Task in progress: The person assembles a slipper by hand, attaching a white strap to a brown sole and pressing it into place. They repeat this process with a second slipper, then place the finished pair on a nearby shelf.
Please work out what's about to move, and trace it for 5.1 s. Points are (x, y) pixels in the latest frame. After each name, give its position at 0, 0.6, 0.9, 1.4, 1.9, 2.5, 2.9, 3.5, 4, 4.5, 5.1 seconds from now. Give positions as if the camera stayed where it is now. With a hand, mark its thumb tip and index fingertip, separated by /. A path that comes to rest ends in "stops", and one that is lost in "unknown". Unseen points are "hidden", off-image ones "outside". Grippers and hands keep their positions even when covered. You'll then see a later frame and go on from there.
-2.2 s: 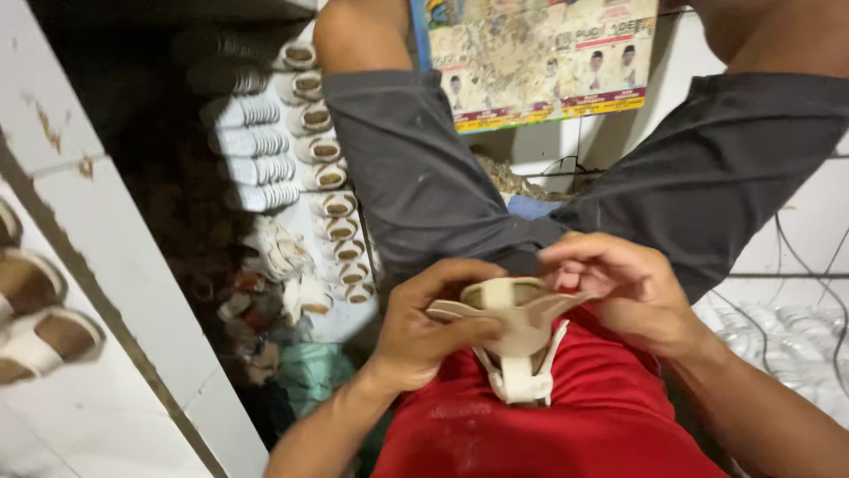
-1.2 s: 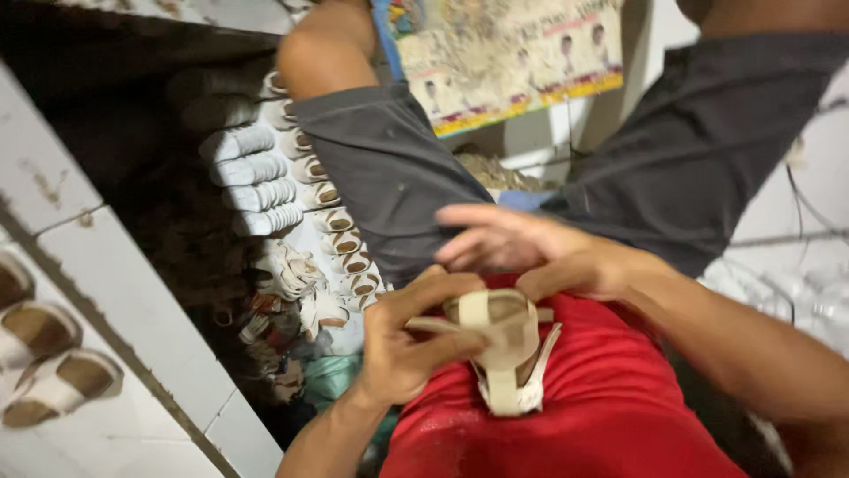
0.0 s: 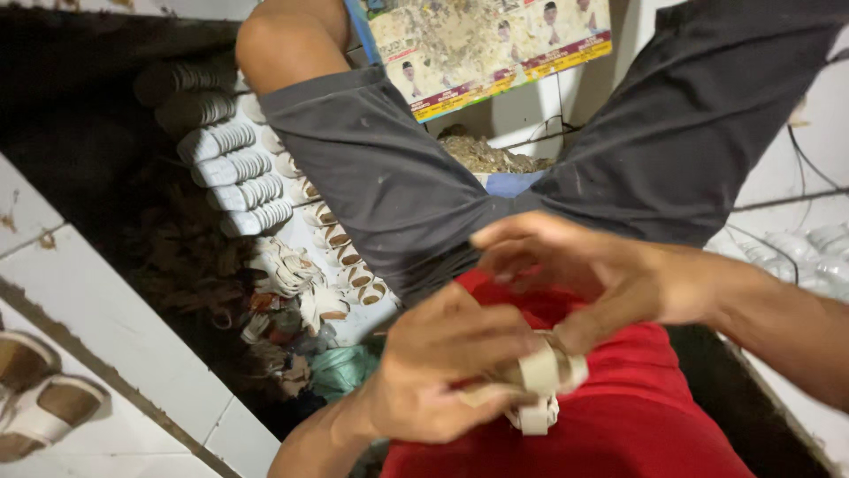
white strapped sandal on a last: (537, 378) (545, 323) (547, 333) (541, 330) (529, 340) (521, 293) (500, 137) (499, 138) (498, 130) outside (376, 142)
left hand: (517, 396)/(525, 341) (524, 319)/(506, 281) (504, 297)/(512, 292) (500, 295)/(516, 237) (507, 290)/(516, 289) (521, 295)/(527, 231) (471, 120)/(484, 87) (528, 208)/(506, 125) (453, 129)/(465, 79) (566, 69)/(524, 44) (382, 152)/(364, 137)
right hand: (558, 351)/(474, 245) (582, 304)/(580, 173) (596, 317)/(582, 175) (589, 317)/(576, 172) (570, 341)/(560, 162) (534, 278)/(537, 139) (534, 195)/(571, 116) (540, 211)/(575, 146) (543, 196)/(570, 127) (639, 30)/outside (399, 153)/(364, 101)

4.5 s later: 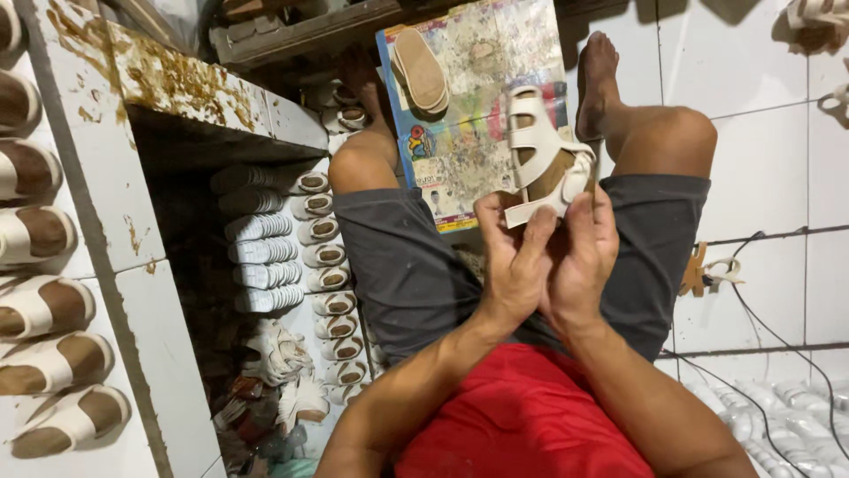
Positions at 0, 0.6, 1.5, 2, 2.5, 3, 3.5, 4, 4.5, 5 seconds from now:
white strapped sandal on a last: (544, 157) (413, 243) (406, 246) (419, 241) (406, 248) (406, 255) (404, 253) (408, 252) (426, 276) (436, 278)
left hand: (546, 215)/(520, 198) (414, 251)/(403, 239) (407, 249)/(399, 239) (403, 244)/(392, 237) (412, 250)/(402, 240) (408, 261)/(400, 249) (403, 255)/(397, 245) (414, 267)/(401, 253) (423, 301)/(406, 281) (425, 308)/(410, 297)
right hand: (587, 200)/(569, 179) (430, 251)/(413, 214) (404, 234)/(412, 227) (420, 201)/(411, 185) (409, 238)/(413, 226) (409, 245)/(419, 235) (409, 248)/(404, 228) (410, 256)/(401, 225) (430, 300)/(434, 257) (419, 258)/(423, 250)

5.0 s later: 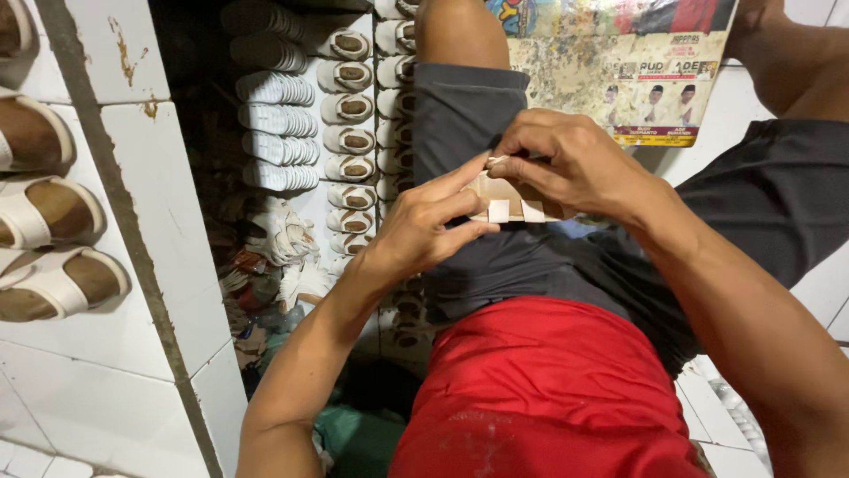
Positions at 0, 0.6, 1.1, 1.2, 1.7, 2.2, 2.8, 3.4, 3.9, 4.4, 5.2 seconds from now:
white strapped sandal on a last: (515, 197) (557, 144) (552, 113) (556, 120) (549, 149) (504, 146) (498, 166) (500, 174) (638, 66) (637, 84) (559, 246)
left hand: (490, 229)/(476, 212) (497, 183)/(498, 182) (503, 158)/(574, 137) (502, 163)/(571, 143) (496, 170)/(555, 174) (479, 180)/(457, 164) (480, 194)/(473, 173) (487, 197)/(480, 169) (600, 164)/(557, 95) (607, 152)/(593, 61) (534, 219)/(558, 204)
right hand: (499, 166)/(504, 156) (564, 112)/(548, 72) (545, 56)/(533, 80) (552, 61)/(544, 87) (548, 114)/(616, 100) (509, 143)/(495, 89) (508, 151)/(497, 136) (489, 167)/(489, 125) (634, 133)/(606, 76) (626, 146)/(627, 87) (613, 223)/(589, 185)

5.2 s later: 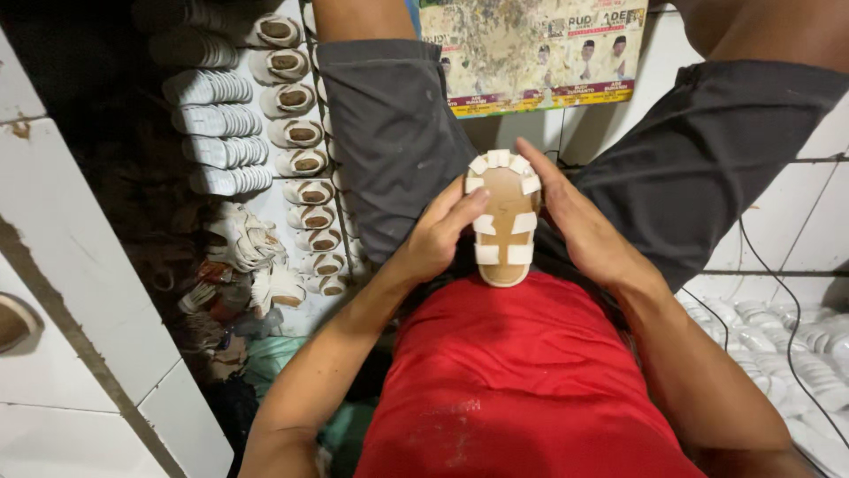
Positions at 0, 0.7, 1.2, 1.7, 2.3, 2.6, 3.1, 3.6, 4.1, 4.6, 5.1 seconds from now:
white strapped sandal on a last: (503, 216) (510, 242) (505, 184) (481, 103) (516, 190) (515, 171) (497, 125) (508, 220) outside outside outside
left hand: (474, 192)/(499, 174) (499, 223)/(509, 215) (391, 150)/(434, 56) (415, 52)/(495, 8) (499, 152)/(534, 96) (462, 116)/(534, 92) (460, 79)/(501, 49) (470, 288)/(510, 187) (30, 430)/outside outside outside
right hand: (548, 187)/(525, 151) (529, 219)/(510, 191) (540, 257)/(552, 231) (549, 178)/(536, 181) (566, 112)/(546, 97) (587, 103)/(562, 77) (517, 188)/(493, 198) (523, 216)/(499, 204) (493, 73)/(489, 86) (466, 118)/(473, 114) (461, 103)/(474, 102)

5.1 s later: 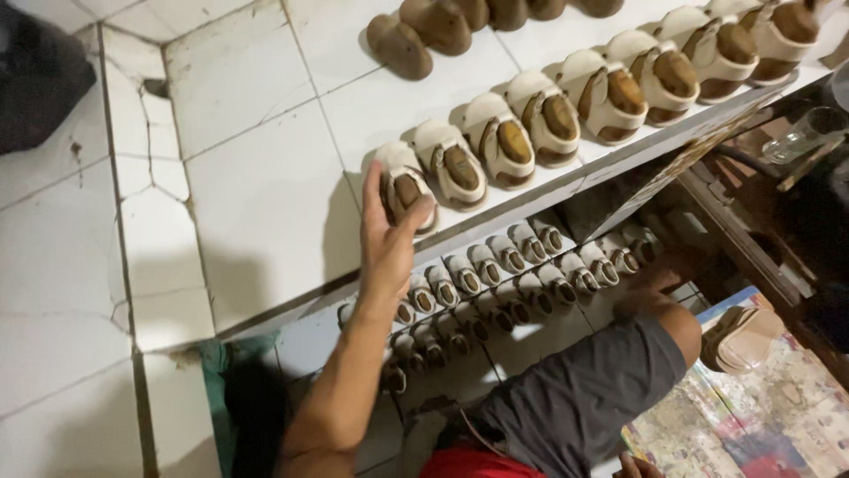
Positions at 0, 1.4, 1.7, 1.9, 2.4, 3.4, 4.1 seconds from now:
white strapped sandal on a last: (405, 189) (525, 222) stops
brown shoe last: (435, 23) hidden hidden (791, 305) outside outside outside
brown shoe last: (398, 46) hidden hidden (707, 248) (718, 453) (706, 456) (706, 456)
tan insole: (747, 340) (747, 340) (747, 340) (747, 340) (747, 340) (770, 364) outside
right hand: (620, 424)/(619, 432) outside/(716, 473) outside/(714, 476) (720, 468)/(704, 445) outside outside outside

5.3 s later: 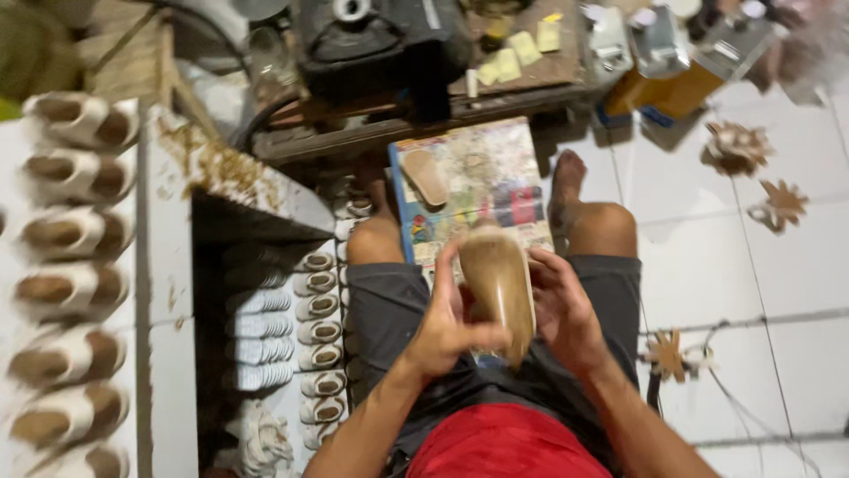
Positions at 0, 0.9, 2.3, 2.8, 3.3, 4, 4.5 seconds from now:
brown shoe last: (497, 292) (510, 338) hidden (485, 281) (464, 263) (452, 267) (440, 281)
tan insole: (511, 259) (533, 339) hidden (503, 282) (480, 253) (470, 257) (458, 272)
white and tan sandal upper: (674, 356) (674, 356) (748, 213) (713, 217) (495, 220) stops
white and tan sandal upper: (779, 206) hidden (815, 201) (778, 203) (492, 166) (530, 182) (491, 157)
left hand: (507, 341)/(468, 236) (506, 360)/(486, 277) unknown
right hand: (541, 311)/(523, 257) (568, 301)/(552, 286) (760, 192)/(803, 177) (755, 209)/(758, 206) (514, 194)/(518, 193) (572, 193)/(574, 181) (508, 150)/(516, 151)

